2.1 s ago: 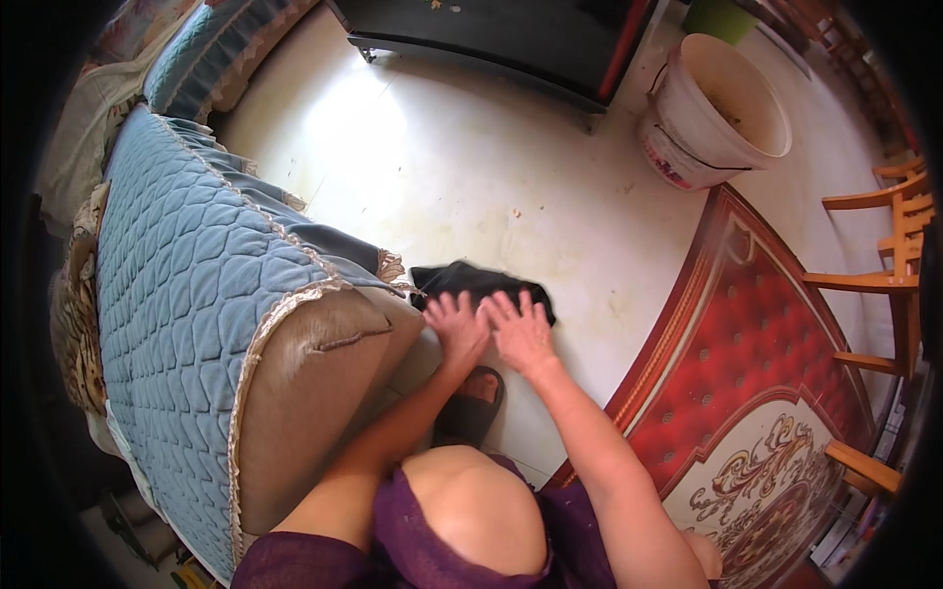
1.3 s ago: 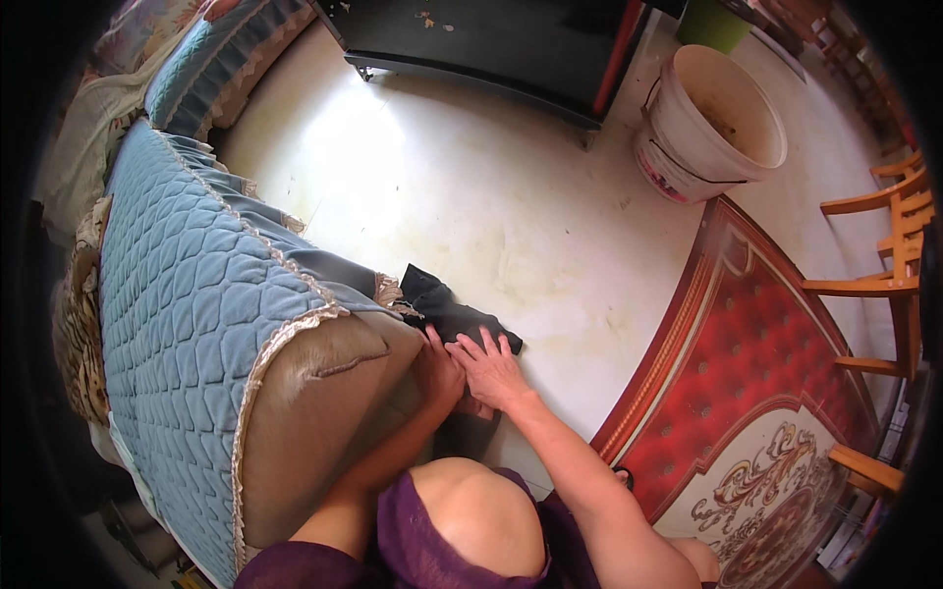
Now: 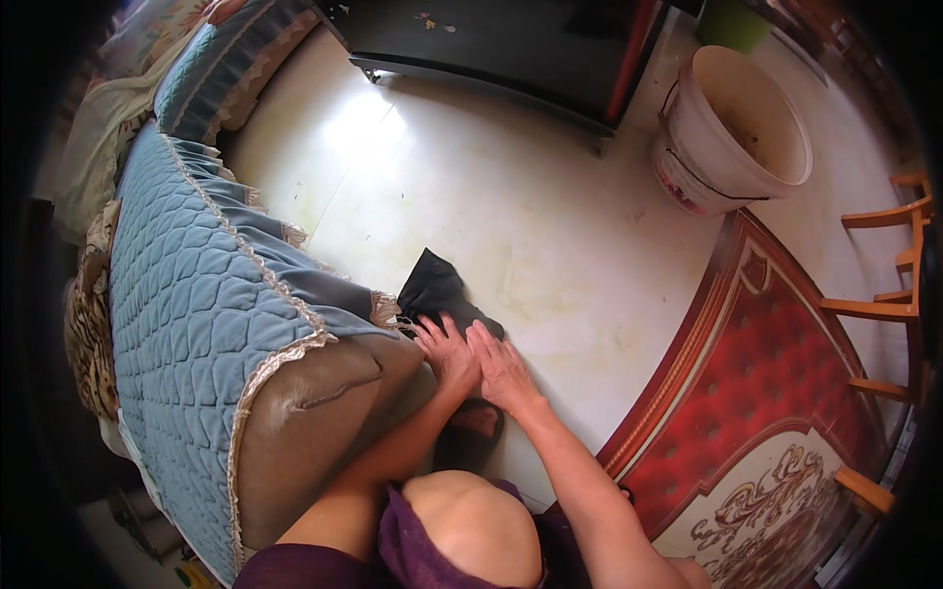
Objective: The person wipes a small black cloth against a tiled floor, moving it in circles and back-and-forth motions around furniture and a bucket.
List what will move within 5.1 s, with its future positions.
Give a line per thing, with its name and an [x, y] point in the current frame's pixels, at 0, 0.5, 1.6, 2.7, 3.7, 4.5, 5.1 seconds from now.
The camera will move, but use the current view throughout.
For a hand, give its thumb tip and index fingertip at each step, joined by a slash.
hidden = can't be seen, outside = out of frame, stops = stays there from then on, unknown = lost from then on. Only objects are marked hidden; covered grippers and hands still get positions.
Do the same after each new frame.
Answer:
small black cloth: [442, 296] [534, 217] [434, 246] [613, 216] [641, 216] [559, 300] [688, 322]
left hand: [467, 330]/[440, 310] [567, 248]/[553, 217] [444, 244]/[424, 241] [632, 260]/[634, 226] [640, 246]/[641, 211] [521, 378]/[532, 344] [638, 371]/[660, 355]
right hand: [483, 361]/[471, 329] [582, 291]/[578, 250] [511, 358]/[506, 324] [607, 337]/[618, 312] [644, 274]/[650, 241] [541, 349]/[544, 313] [673, 364]/[686, 334]

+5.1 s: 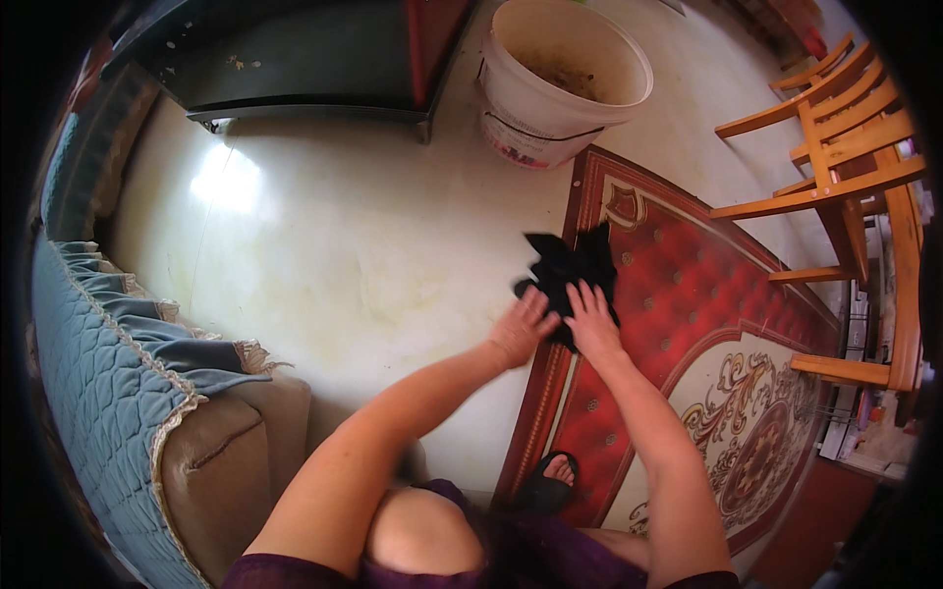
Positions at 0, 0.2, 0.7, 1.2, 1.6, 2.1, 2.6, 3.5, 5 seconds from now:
small black cloth: [570, 275] [623, 388] [466, 341] [595, 317] [551, 343] [400, 359] [625, 373] [455, 273] [448, 275]
left hand: [534, 338]/[552, 316] [549, 447]/[577, 429] [444, 389]/[444, 351] [481, 375]/[499, 343] [457, 371]/[442, 323] [388, 385]/[381, 356] [503, 411]/[512, 386] [471, 302]/[463, 269] [445, 318]/[431, 287]
right hand: [569, 321]/[571, 288] [643, 401]/[640, 384] [476, 396]/[463, 375] [597, 355]/[607, 333] [540, 347]/[545, 310] [428, 391]/[404, 378] [619, 348]/[623, 331] [477, 342]/[479, 302] [463, 334]/[459, 300]

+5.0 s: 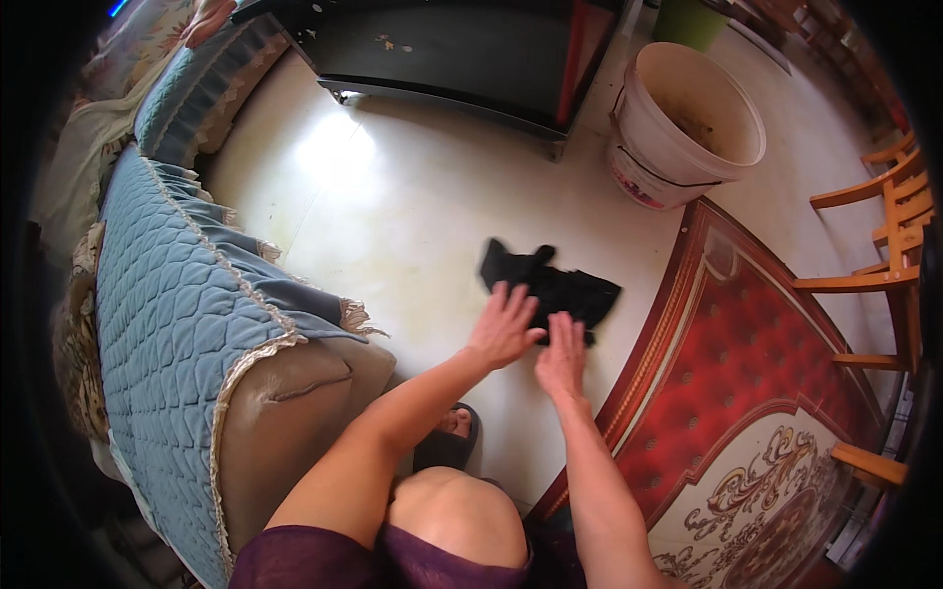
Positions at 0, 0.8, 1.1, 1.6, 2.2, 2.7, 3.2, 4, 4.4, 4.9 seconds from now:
small black cloth: [550, 290] [373, 247] [525, 193] [523, 308] [645, 289] [555, 360] [699, 467] [690, 416] [572, 401] [748, 462]
left hand: [537, 330]/[531, 298] [385, 232]/[359, 248] [542, 230]/[538, 196] [520, 351]/[519, 317] [623, 336]/[640, 302] [531, 418]/[549, 383] [535, 424]/[543, 409] [563, 414]/[581, 387] [546, 407]/[561, 383] [619, 403]/[620, 376]
right hand: [550, 349]/[555, 316] [520, 355]/[514, 336] [542, 345]/[540, 322] [493, 350]/[503, 317] [645, 298]/[652, 286] [559, 393]/[548, 370] [698, 460]/[701, 446] [685, 433]/[696, 422] [571, 426]/[571, 409] [769, 473]/[778, 449]

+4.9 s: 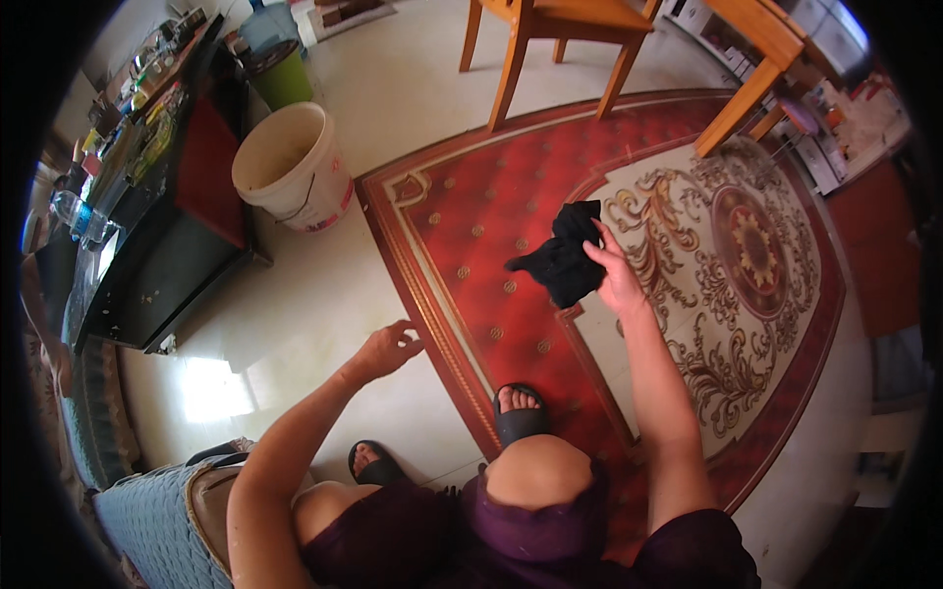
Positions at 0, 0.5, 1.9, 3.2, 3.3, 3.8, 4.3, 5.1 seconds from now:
small black cloth: [564, 258] [622, 315] [715, 362] [685, 333] [646, 363] [629, 272] [557, 340] [363, 347]
left hand: [423, 342]/[415, 327] [611, 256]/[612, 265] [675, 342]/[665, 295] [649, 268]/[635, 258] [607, 283]/[595, 271] [543, 233]/[531, 222] [470, 290]/[459, 281] [284, 321]/[282, 325]
right hand: [590, 241]/[581, 220] [663, 316]/[661, 288] [755, 334]/[760, 320] [734, 280]/[742, 272] [693, 296]/[701, 284] [701, 277]/[698, 258] [649, 303]/[650, 283] [410, 300]/[402, 289]

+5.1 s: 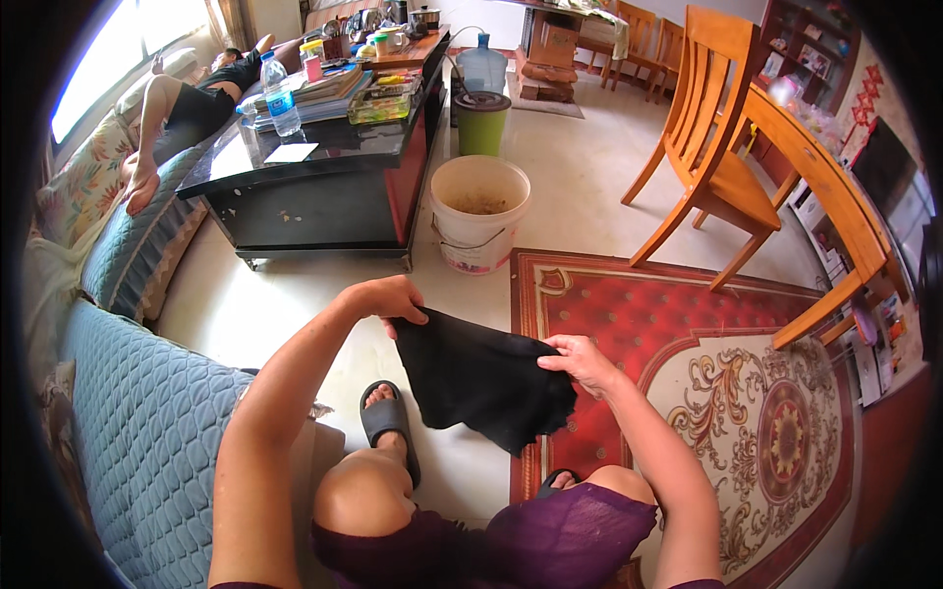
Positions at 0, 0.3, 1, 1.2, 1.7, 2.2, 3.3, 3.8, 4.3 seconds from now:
small black cloth: [480, 378] [450, 366] [426, 342] [436, 337] [434, 366] [417, 341] [426, 316] [361, 356] [338, 349]
left hand: [425, 321]/[416, 324] [403, 319]/[399, 319] [382, 299]/[380, 301] [392, 302]/[398, 297] [417, 379]/[426, 360] [422, 364]/[421, 337] [443, 332]/[439, 311] [370, 382]/[365, 371] [351, 359]/[337, 341]
right hand: [540, 362]/[533, 352] [497, 363]/[495, 357] [469, 329]/[468, 325] [485, 321]/[482, 313] [464, 398]/[450, 381] [442, 385]/[428, 363] [444, 352]/[442, 335] [389, 398]/[379, 385] [371, 372]/[364, 358]

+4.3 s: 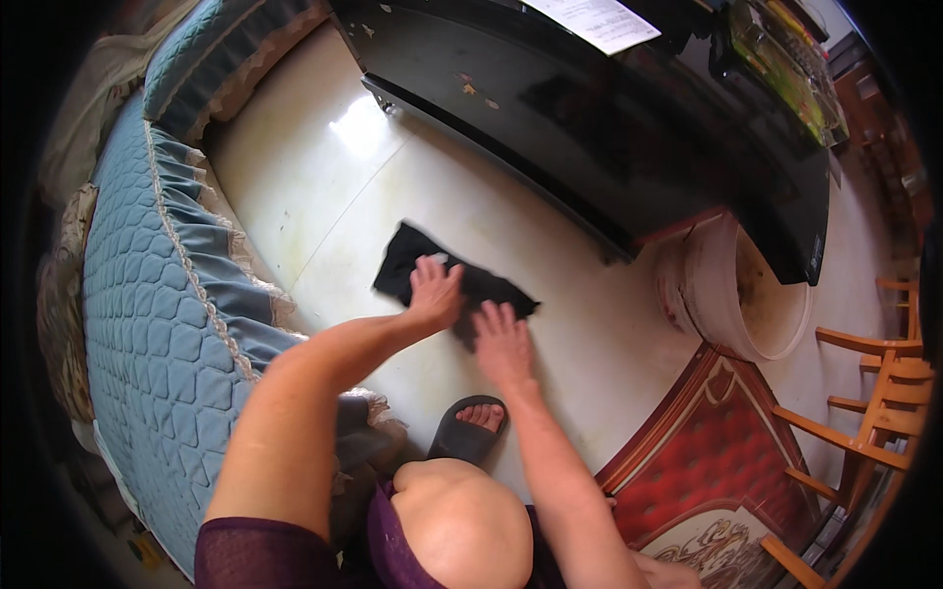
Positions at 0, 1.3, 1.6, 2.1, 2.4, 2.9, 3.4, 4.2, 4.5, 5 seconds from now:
small black cloth: [452, 283] [421, 173] [553, 269] [374, 261] [456, 244] [511, 264] [562, 284] [594, 310] [650, 367] [563, 272]
left hand: [462, 300]/[456, 267] [448, 177]/[427, 162] [554, 284]/[566, 261] [374, 287]/[365, 273] [482, 270]/[467, 254] [563, 228]/[570, 212] [561, 325]/[573, 313] [555, 357]/[571, 329] [572, 375]/[592, 359] [553, 317]/[552, 293]
right hand: [478, 341]/[479, 316] [472, 365]/[466, 346] [504, 377]/[498, 360] [494, 390]/[489, 378] [499, 360]/[495, 344] [527, 362]/[527, 353] [582, 367]/[585, 354] [575, 353]/[593, 320] [642, 395]/[659, 371] [562, 307]/[577, 279]

